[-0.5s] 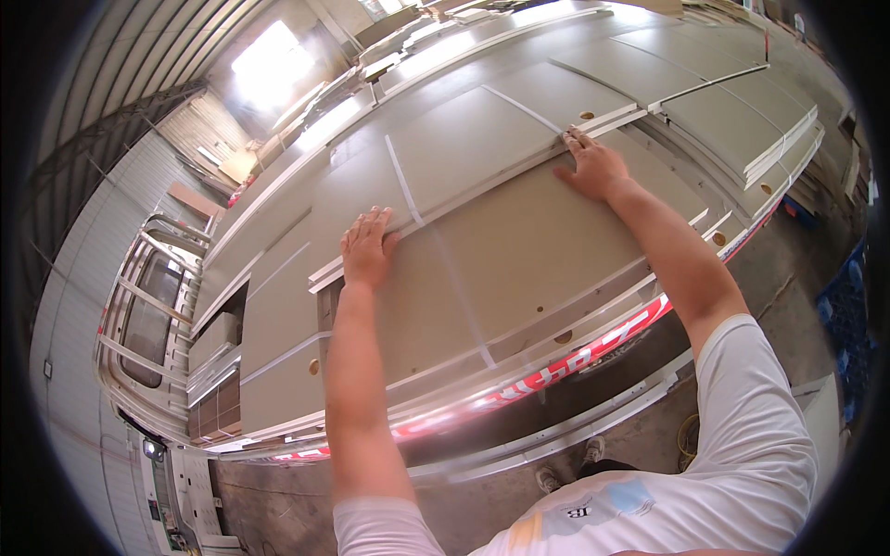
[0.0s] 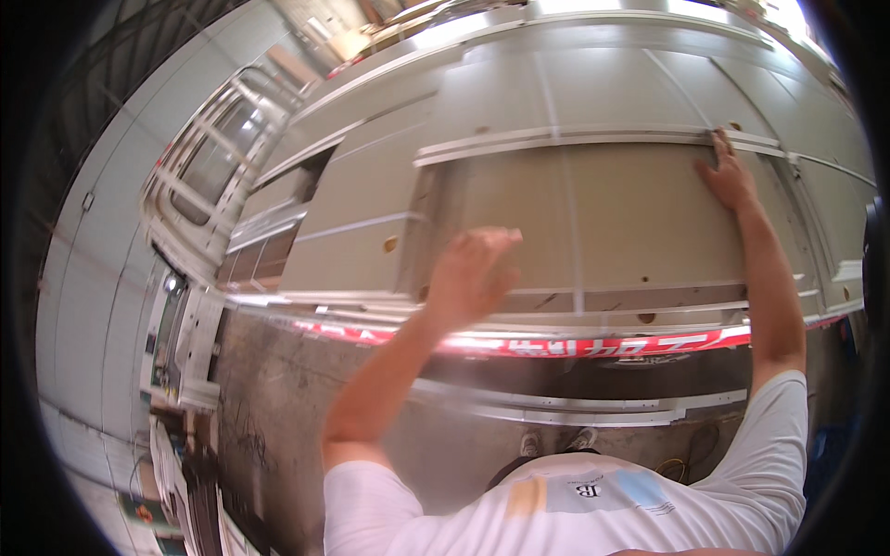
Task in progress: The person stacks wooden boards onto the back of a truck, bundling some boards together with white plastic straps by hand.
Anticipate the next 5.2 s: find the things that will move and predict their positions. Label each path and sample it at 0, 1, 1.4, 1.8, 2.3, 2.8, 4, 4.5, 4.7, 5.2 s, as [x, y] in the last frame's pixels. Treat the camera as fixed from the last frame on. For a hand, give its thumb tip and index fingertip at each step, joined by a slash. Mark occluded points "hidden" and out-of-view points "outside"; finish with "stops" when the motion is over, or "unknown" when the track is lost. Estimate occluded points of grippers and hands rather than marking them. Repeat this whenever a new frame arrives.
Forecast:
long strapped bundle of beige boards: [591, 97] [591, 97] [591, 97] [591, 97] [591, 97] [582, 97] [615, 155] [615, 181] [614, 179] [612, 169]
squarish strapped bundle of beige boards: [362, 199] [338, 214] [329, 226] [333, 226] [356, 218] [347, 219] [365, 215] [351, 218] [346, 217] [345, 214]
left hand: [510, 273]/[514, 237] [300, 281]/[324, 286] [297, 292]/[316, 292] [293, 287]/[313, 291] [283, 304]/[314, 301] [291, 300]/[323, 295] [290, 295]/[317, 289] [291, 293]/[319, 289] [293, 288]/[320, 286] [304, 288]/[329, 291]
right hand: [702, 161]/[717, 132] [411, 308]/[407, 245] [416, 313]/[412, 248] [405, 312]/[400, 251] [450, 198]/[466, 169] [493, 164]/[503, 143] [489, 243]/[514, 225] [486, 288]/[502, 266] stops

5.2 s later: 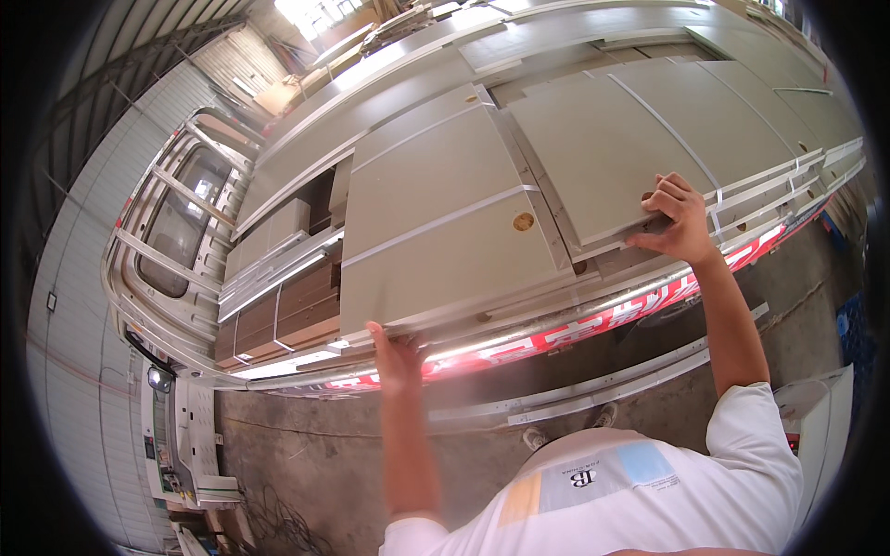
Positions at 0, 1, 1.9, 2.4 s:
squarish strapped bundle of beige boards: [431, 208] [440, 234] stops
left hand: [376, 321]/[405, 319] [469, 297]/[458, 283] [573, 457]/[579, 448] outside
right hand: [638, 240]/[655, 209] [594, 247]/[597, 250] [554, 545]/[571, 548] outside

